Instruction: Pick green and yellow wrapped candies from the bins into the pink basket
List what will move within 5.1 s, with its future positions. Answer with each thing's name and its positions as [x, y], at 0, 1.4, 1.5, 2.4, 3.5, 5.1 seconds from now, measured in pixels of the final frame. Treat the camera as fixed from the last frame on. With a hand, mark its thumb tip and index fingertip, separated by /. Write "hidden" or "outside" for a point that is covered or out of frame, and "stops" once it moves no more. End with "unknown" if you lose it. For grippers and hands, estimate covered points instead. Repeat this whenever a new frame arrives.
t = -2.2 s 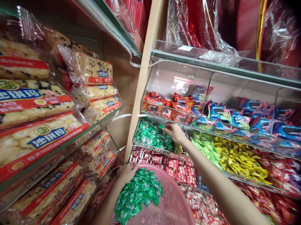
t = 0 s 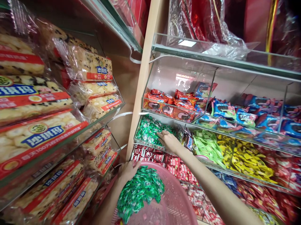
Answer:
pink plastic basket: [154, 202] [152, 210] [152, 210] [152, 210] [153, 211] [155, 203]
green wrapped candy: hidden hidden hidden hidden [149, 206] [151, 139]
right hand: [159, 139]/[157, 134] [145, 213]/[144, 213] [146, 218]/[145, 211] [148, 205]/[145, 204] [146, 222]/[141, 218] [150, 137]/[154, 138]

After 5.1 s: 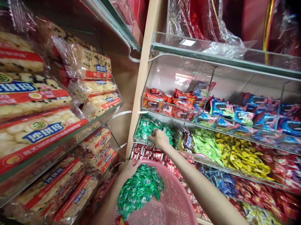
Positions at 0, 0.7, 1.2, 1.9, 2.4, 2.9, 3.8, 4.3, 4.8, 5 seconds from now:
pink plastic basket: [154, 201] [153, 200] [154, 200] [154, 201] [153, 205] [152, 207] stops
green wrapped candy: [150, 137] [147, 136] [143, 136] hidden hidden hidden hidden hidden hidden hidden
right hand: [149, 136]/[153, 137] [144, 136]/[150, 137] [142, 136]/[145, 137] [155, 134]/[155, 132] [155, 132]/[155, 130] [143, 217]/[139, 211] [154, 183]/[153, 184] [149, 182]/[148, 184] [150, 187]/[148, 183] [151, 192]/[149, 187]

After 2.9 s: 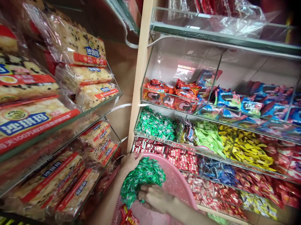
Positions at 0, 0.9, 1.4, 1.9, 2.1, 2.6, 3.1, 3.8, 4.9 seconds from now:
pink plastic basket: [153, 196] [154, 195] [153, 195] [153, 195] [153, 196] [153, 196] [164, 206] [181, 223] outside
pile of green wrapped candies: [141, 178] [139, 181] [137, 181] [138, 180] [138, 181] [138, 181] [140, 182] [166, 204] [187, 224]
right hand: [145, 205]/[141, 200] [155, 175]/[154, 175] [151, 174]/[150, 176] [152, 178]/[149, 174] [152, 183]/[150, 178] [156, 178]/[153, 177] [153, 175]/[153, 175] [180, 203]/[183, 200] outside

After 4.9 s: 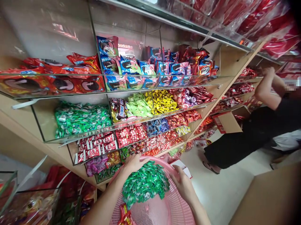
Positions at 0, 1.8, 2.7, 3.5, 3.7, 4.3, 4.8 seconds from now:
pink plastic basket: [150, 200] [158, 164] [162, 157] [166, 152] stops
pile of green wrapped candies: [144, 182] [140, 171] [145, 167] [151, 160] stops
left hand: [149, 158]/[142, 160] [128, 143]/[127, 152] [148, 133]/[146, 138] [153, 131]/[149, 137] stops
right hand: [171, 172]/[172, 166] [182, 152]/[175, 151] [179, 141]/[171, 139] [181, 136]/[175, 138] [180, 135]/[176, 137] [177, 113]/[174, 113] [161, 108]/[156, 103]

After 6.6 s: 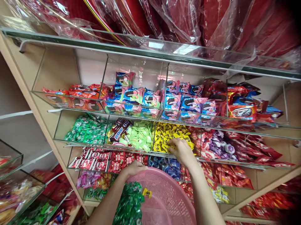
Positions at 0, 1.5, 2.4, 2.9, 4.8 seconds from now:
pink plastic basket: [151, 205] [153, 213] [154, 209] [154, 210] [154, 212]
pile of green wrapped candies: [129, 204] [127, 212] [129, 208] [129, 210] [127, 212]
yellow wrapped candy: [170, 147] [151, 192] [152, 194] [152, 194] hidden
yellow wrapped candy: hidden hidden [166, 146] [165, 146] [149, 196]
right hand: [170, 147]/[168, 144] [153, 185]/[148, 184] [167, 147]/[168, 147] [164, 147]/[166, 145] [151, 177]/[149, 179]

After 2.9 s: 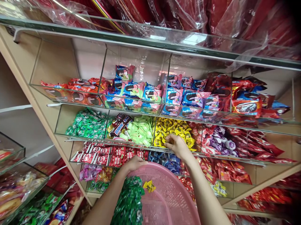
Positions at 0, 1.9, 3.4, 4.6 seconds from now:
yellow wrapped candy: [166, 141] [149, 189] hidden hidden
yellow wrapped candy: hidden hidden [155, 169] [155, 191]
right hand: [165, 143]/[166, 140] [151, 171]/[149, 173] [159, 173]/[156, 169] [164, 138]/[164, 138]

